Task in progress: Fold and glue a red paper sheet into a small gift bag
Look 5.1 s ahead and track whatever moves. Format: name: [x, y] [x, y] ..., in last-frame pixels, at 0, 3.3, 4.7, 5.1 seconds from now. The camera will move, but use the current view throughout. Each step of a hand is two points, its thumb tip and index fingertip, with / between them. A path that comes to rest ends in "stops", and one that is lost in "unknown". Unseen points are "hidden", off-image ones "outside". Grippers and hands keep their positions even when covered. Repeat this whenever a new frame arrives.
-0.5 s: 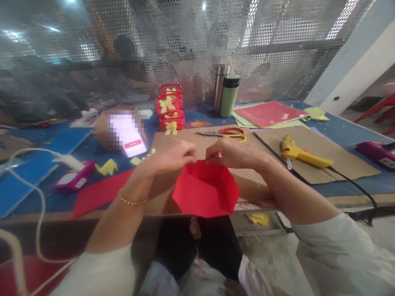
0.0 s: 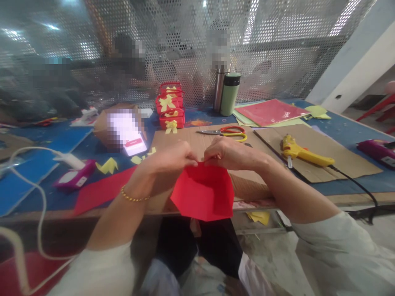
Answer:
folded red paper bag: [204, 192] [191, 133] stops
yellow hot glue gun: [302, 153] [211, 128] [216, 121] [217, 120]
left hand: [196, 166]/[189, 172] [180, 129]/[176, 130] [184, 128]/[180, 123] [186, 127]/[179, 124]
right hand: [209, 160]/[208, 167] [210, 136]/[216, 149] [213, 130]/[222, 146] [217, 126]/[224, 146]

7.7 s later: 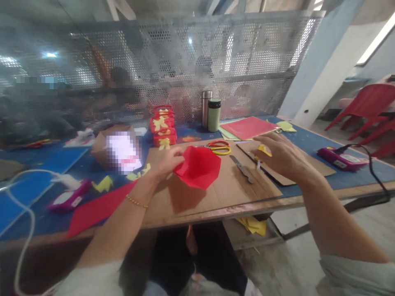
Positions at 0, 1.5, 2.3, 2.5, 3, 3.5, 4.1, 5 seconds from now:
folded red paper bag: [199, 166] [191, 195] [196, 200] [196, 202] [198, 197] [197, 196] [200, 204] [191, 186]
yellow hot glue gun: [264, 150] [270, 158] stops
left hand: [182, 161]/[182, 160] [186, 178]/[187, 177] [190, 176]/[185, 181] [191, 179]/[186, 183] [185, 181]/[180, 182] [189, 179]/[183, 183] [189, 184]/[182, 188] [182, 168]/[179, 173]
right hand: [252, 150]/[250, 144] [200, 172]/[200, 176] [200, 175]/[205, 178] [203, 176]/[207, 180] [203, 175]/[211, 176] [207, 174]/[211, 178] [208, 176]/[207, 182] [187, 160]/[198, 167]

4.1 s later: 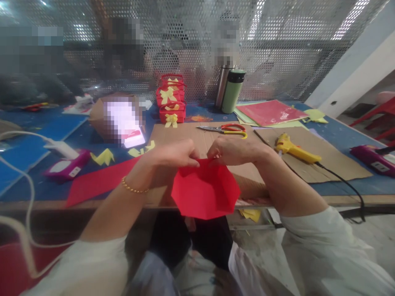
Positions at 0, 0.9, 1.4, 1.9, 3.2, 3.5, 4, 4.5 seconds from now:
folded red paper bag: [206, 190] [197, 170] [191, 140] [201, 149] [207, 166] [205, 163] stops
left hand: [196, 168]/[188, 171] [188, 149]/[184, 155] [183, 134]/[182, 137] unknown
right hand: [218, 161]/[216, 168] [197, 140]/[208, 150] [205, 136]/[200, 130] [207, 132]/[200, 134] [198, 141]/[205, 146] [200, 138]/[205, 142] [200, 137]/[202, 139] [200, 138]/[199, 139]

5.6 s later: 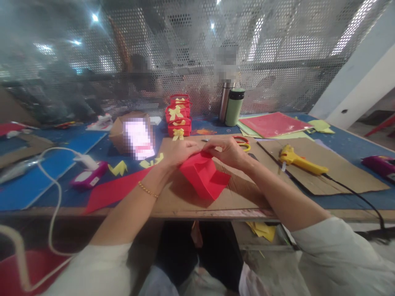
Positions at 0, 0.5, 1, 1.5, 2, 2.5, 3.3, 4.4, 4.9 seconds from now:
right hand: [207, 150]/[203, 156] [205, 146]/[210, 153] [204, 150]/[212, 156] [204, 152]/[211, 157] stops

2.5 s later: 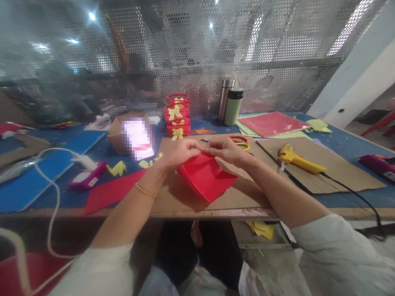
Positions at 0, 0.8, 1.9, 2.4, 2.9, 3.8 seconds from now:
left hand: [199, 153]/[201, 155] [200, 152]/[199, 158] [199, 153]/[197, 158] [205, 154]/[193, 160] [203, 156]/[197, 162] [201, 152]/[194, 159]

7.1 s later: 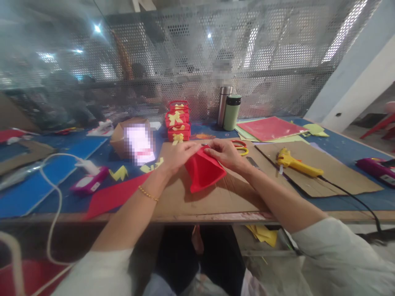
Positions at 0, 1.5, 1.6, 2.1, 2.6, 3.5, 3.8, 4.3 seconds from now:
right hand: [203, 149]/[209, 154] [204, 151]/[200, 155] [204, 152]/[200, 156] [202, 153]/[200, 156] [200, 152]/[206, 159] stops

